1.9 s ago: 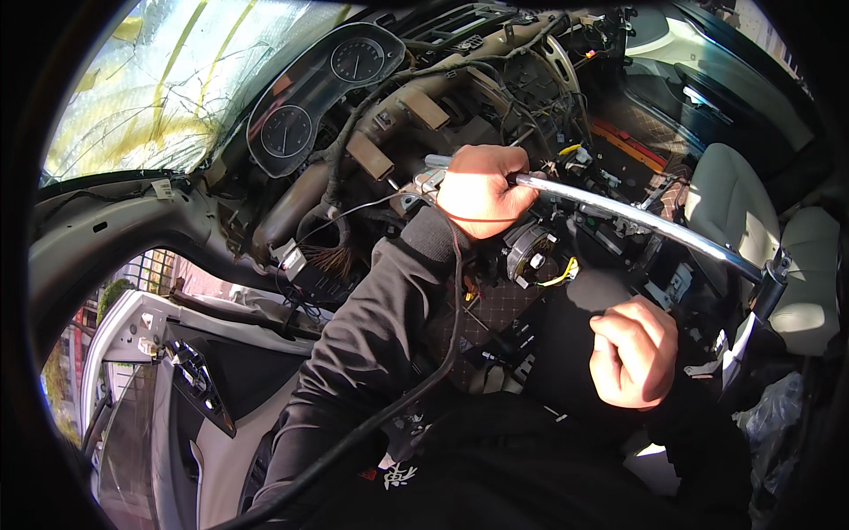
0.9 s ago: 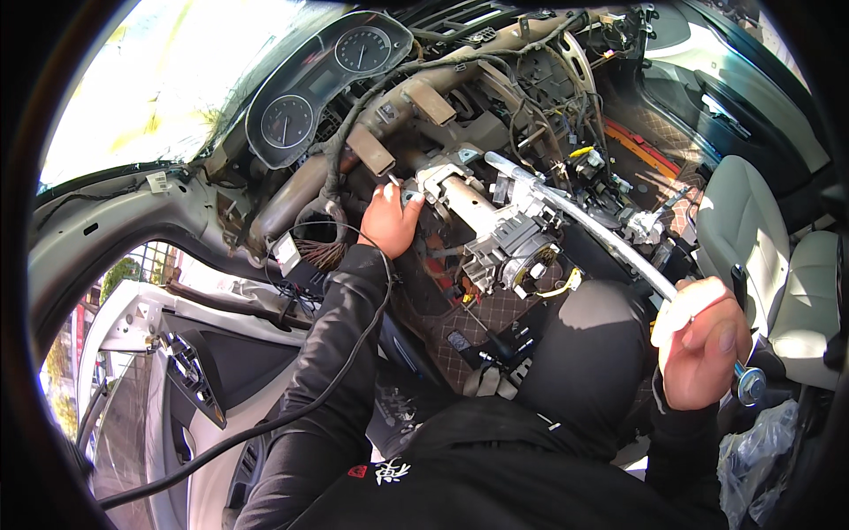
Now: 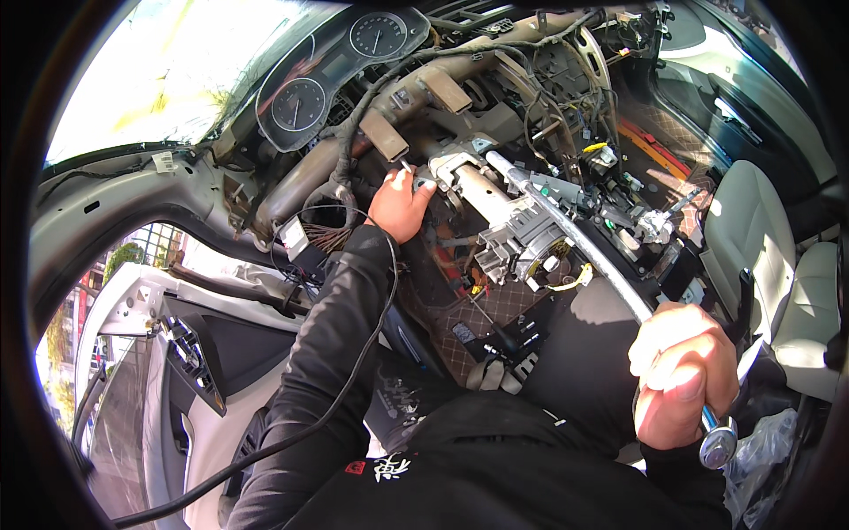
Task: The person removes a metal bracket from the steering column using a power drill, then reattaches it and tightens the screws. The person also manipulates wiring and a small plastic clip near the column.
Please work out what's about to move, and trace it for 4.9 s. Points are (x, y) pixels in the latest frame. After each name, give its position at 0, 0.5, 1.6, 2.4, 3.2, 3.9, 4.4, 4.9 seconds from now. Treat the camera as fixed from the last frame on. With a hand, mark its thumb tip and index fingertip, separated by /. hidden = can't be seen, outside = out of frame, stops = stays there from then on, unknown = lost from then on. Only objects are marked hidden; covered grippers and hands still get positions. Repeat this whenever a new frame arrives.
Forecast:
long chrome L-shaped socket wrench: (608, 269) (594, 262) (605, 245) (601, 247) (697, 290) (621, 298) stops
left hand: (430, 186)/(412, 170) (429, 185)/(412, 168) (428, 183)/(410, 166) (428, 182)/(411, 166) (423, 184)/(408, 167) (475, 342)/(475, 327) (504, 375)/(495, 355) (469, 372)/(463, 349)
right hand: (678, 363)/(662, 371) (653, 344)/(649, 352) (673, 313)/(671, 330) (681, 319)/(665, 326) (762, 314)/(750, 334) (664, 330)/(653, 332) (652, 344)/(641, 346) (617, 368)/(613, 370)

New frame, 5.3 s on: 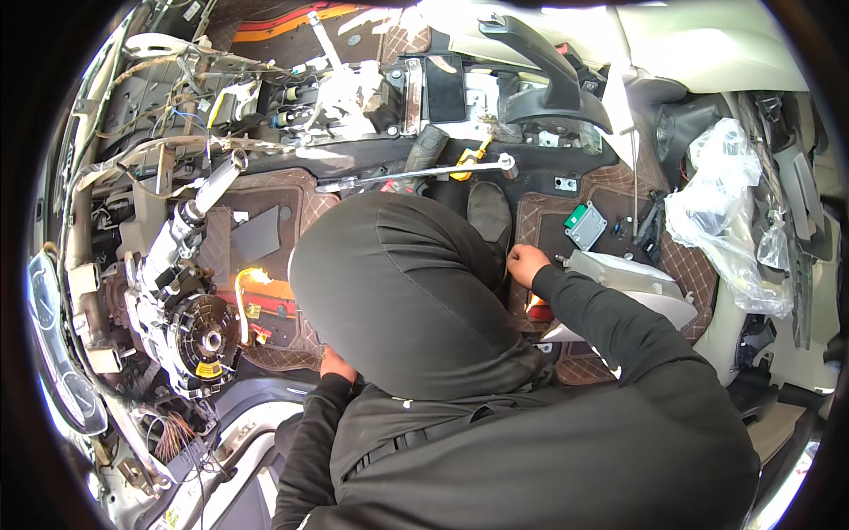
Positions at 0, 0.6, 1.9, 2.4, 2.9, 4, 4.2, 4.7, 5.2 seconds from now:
slotted metal bracket: (388, 327) (388, 327) (343, 341) (247, 459) (191, 479) (119, 408) (100, 395) (120, 367) (125, 338)
left hand: (357, 356)/(341, 342) (378, 342)/(373, 325) (332, 345)/(336, 339) (233, 448)/(238, 432) (163, 428)/(168, 409) (112, 367)/(115, 352) (126, 396)/(121, 392) (155, 394)/(133, 414) (171, 350)/(146, 354)
right hand: (507, 257)/(508, 259) (376, 211)/(383, 228) (332, 255)/(329, 247) (325, 398)/(279, 400) (244, 430)/(215, 428) (129, 368)/(110, 355) (110, 335)/(98, 317) (135, 323)/(125, 311) (151, 306)/(149, 299)

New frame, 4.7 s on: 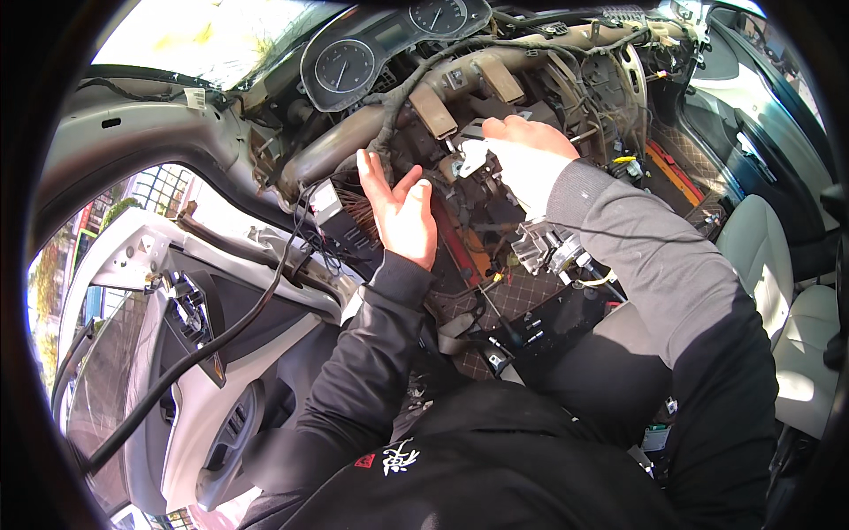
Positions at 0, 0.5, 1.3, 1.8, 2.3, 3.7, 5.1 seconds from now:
left hand: (422, 184)/(362, 151) (456, 192)/(422, 159) (462, 174)/(450, 160) (458, 179)/(448, 162) (459, 179)/(452, 160) (460, 181)/(453, 159) (470, 163)/(460, 148)
right hand: (496, 154)/(503, 140) (497, 163)/(494, 157) (508, 164)/(510, 150) (533, 141)/(529, 127) (531, 141)/(530, 134) (526, 146)/(522, 135) (508, 164)/(518, 151)

